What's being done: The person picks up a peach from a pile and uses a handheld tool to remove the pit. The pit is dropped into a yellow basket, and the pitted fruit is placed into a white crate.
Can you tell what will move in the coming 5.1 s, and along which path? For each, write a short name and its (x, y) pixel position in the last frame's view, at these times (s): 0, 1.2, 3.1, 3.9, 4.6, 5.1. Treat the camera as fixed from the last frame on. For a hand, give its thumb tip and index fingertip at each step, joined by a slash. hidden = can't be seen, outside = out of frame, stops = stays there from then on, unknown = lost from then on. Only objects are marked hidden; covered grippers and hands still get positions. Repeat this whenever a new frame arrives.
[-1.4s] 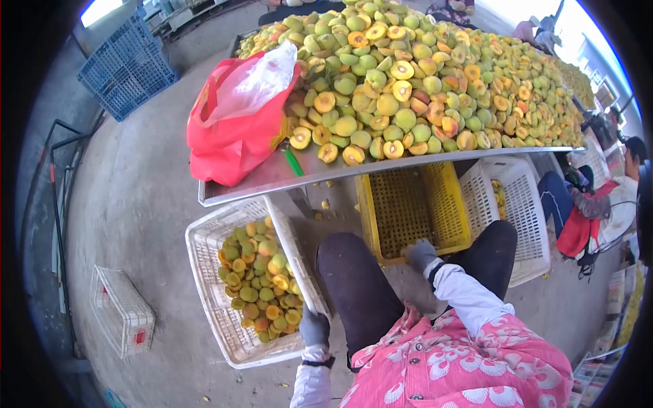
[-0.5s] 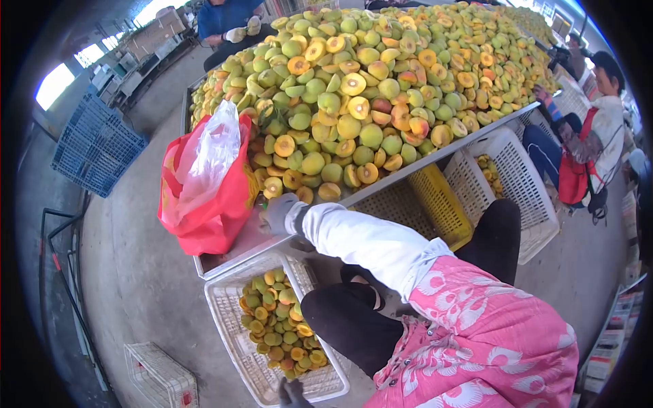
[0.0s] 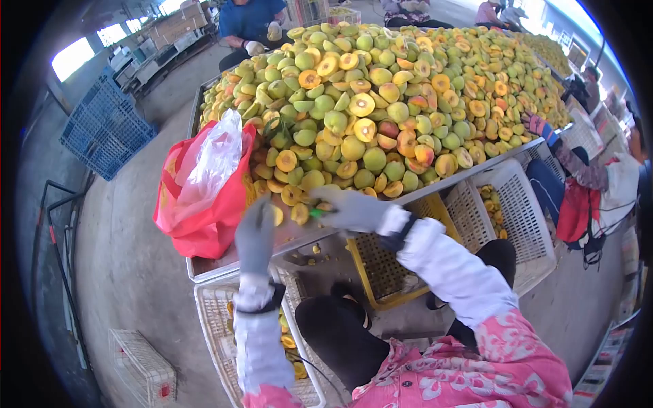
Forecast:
green-handled pitting tool: (317, 213) (446, 271) (432, 259) (400, 258) (409, 266) (422, 258)
yellow peach half: (274, 215) (416, 260) (297, 299) hidden hidden hidden
yellow peach half: hidden hidden hidden (399, 240) (449, 264) (431, 245)
left hand: (267, 209)/(261, 197) (430, 252)/(447, 249) (310, 289)/(303, 276) (407, 230)/(401, 220) (437, 248)/(452, 242) (422, 229)/(439, 228)
right hand: (318, 217)/(313, 204) (470, 279)/(459, 282) (441, 265)/(433, 274) (418, 271)/(421, 270) (434, 280)/(433, 275) (455, 264)/(452, 294)

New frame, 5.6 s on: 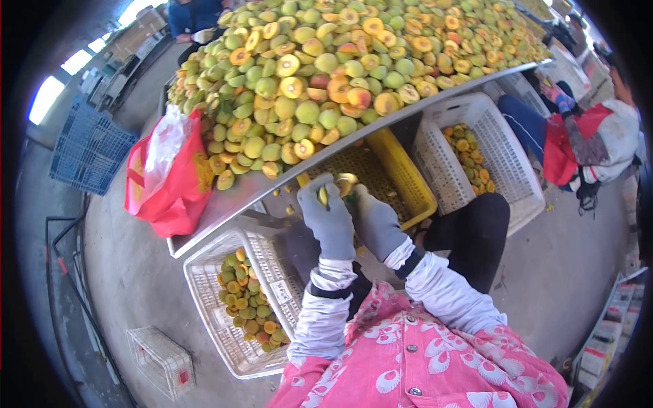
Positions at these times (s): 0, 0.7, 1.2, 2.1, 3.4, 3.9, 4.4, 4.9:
green-handled pitting tool: (348, 188) (378, 194) (327, 199) (374, 196) (361, 215) (367, 211) (365, 199) (372, 192)
orange-yellow peach half: hidden hidden (301, 183) (340, 197) (357, 200) (368, 201) (369, 191) (357, 188)
left hand: (324, 187)/(321, 180) (243, 168)/(231, 168) (302, 178)/(300, 170) (310, 179)/(340, 178) (343, 173)/(361, 190) (357, 173)/(373, 192) (358, 160)/(384, 184) (339, 168)/(352, 178)
right hand: (352, 198)/(363, 195) (376, 201)/(374, 213) (323, 207)/(334, 208) (367, 203)/(380, 206) (352, 216)/(357, 245) (364, 215)/(372, 241) (367, 205)/(376, 234) (370, 198)/(378, 193)

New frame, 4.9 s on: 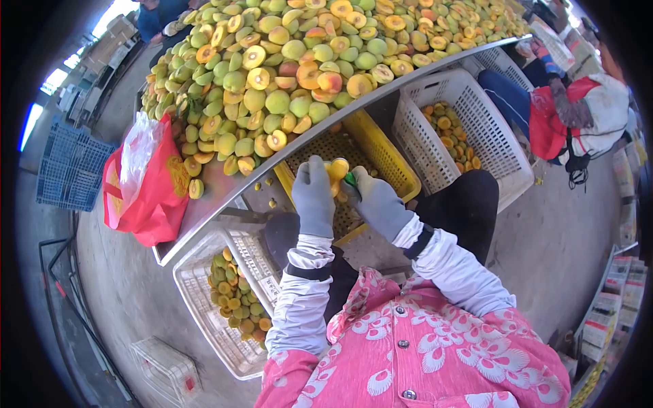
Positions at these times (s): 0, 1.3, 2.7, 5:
green-handled pitting tool: (349, 178) (387, 186) (332, 204) (375, 172)
orange-yellow peach half: (332, 175) hidden (318, 196) (352, 160)
left hand: (310, 156)/(326, 165) (354, 179)/(351, 173) (277, 185)/(327, 182) (346, 161)/(355, 149)
right hand: (348, 184)/(355, 179) (381, 185)/(381, 191) (328, 211)/(337, 210) (371, 189)/(371, 181)

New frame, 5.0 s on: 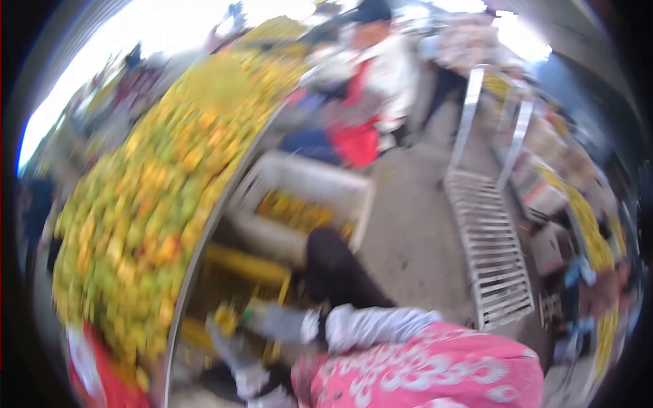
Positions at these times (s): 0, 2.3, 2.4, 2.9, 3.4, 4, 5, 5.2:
green-handled pitting tool: (246, 316) (263, 357) (259, 361) (253, 364) (258, 368) (256, 366) (241, 343) (267, 318)
yellow-green peach half: hidden (231, 366) (234, 366) (234, 367) (238, 365) (247, 357) (225, 353) outside
left hand: (221, 324)/(221, 309) (242, 361)/(211, 351) (227, 366)/(217, 349) (210, 371)/(228, 351) (214, 362)/(234, 354) (227, 346)/(248, 345) (205, 351)/(219, 349) outside
right hand: (253, 330)/(249, 324) (267, 370)/(267, 357) (261, 372)/(265, 361) (256, 375)/(253, 359) (258, 380)/(265, 373) (261, 375)/(278, 380) (241, 352)/(246, 344) (265, 324)/(272, 318)

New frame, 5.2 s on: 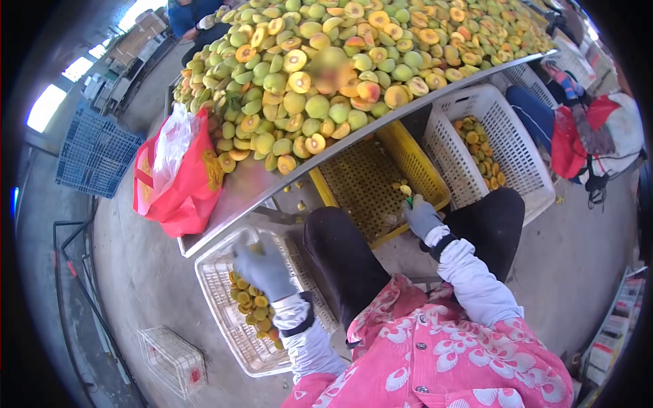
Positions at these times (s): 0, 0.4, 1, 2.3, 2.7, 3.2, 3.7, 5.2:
green-handled pitting tool: (409, 199) (401, 198) (408, 194) (402, 203) (387, 213) (373, 218) (373, 227) (393, 206)
orange-yellow peach half: hidden hidden (389, 194) (365, 205) (367, 205) (362, 205) (367, 215) hidden
left hand: (260, 233)/(245, 232) (265, 152)/(270, 139) (383, 206)/(384, 185) (344, 188)/(359, 179) (354, 192)/(363, 184) (327, 183)/(365, 185) (359, 176)/(381, 206) (263, 151)/(247, 146)
right hand: (403, 202)/(411, 203) (403, 212)/(407, 209) (403, 196)/(391, 216) (390, 216)/(394, 224) (383, 220)/(396, 219) (368, 224)/(378, 220) (367, 232)/(372, 262) (386, 210)/(391, 216)

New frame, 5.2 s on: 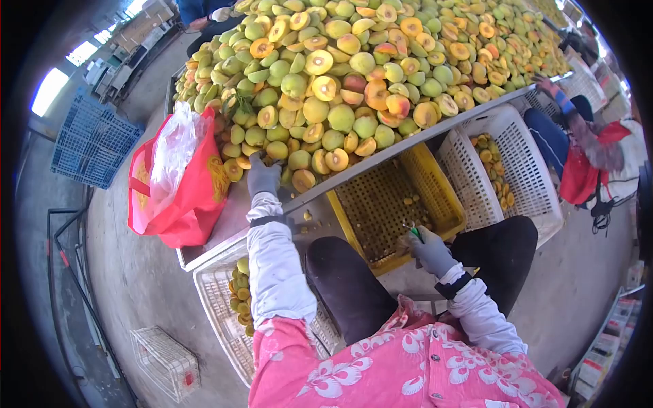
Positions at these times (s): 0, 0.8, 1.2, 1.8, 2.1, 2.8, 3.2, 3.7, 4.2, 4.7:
green-handled pitting tool: (414, 233) (418, 227) (407, 250) (402, 250) (402, 250) (412, 263) (418, 261) (413, 223) (420, 205) (406, 201)
large yellow peach half: hidden (388, 239) (394, 240) (389, 236) (389, 241) (409, 241) (416, 241) (377, 217) (382, 216) (359, 228)
left hand: (275, 161)/(258, 153) (368, 222)/(393, 214) (376, 228)/(385, 212) (360, 230)/(379, 211) (365, 224)/(387, 208) (401, 219)/(414, 217) (406, 216)/(424, 220) (370, 203)/(380, 195) (373, 199)/(378, 192) (359, 215)/(354, 206)
right hand: (407, 237)/(411, 242) (401, 234)/(405, 237) (400, 260)/(414, 251) (395, 258)/(406, 251) (392, 261)/(406, 252) (401, 278)/(401, 294) (413, 276)/(419, 292) (403, 233)/(406, 234) (407, 219)/(417, 198) (405, 214)/(413, 211)

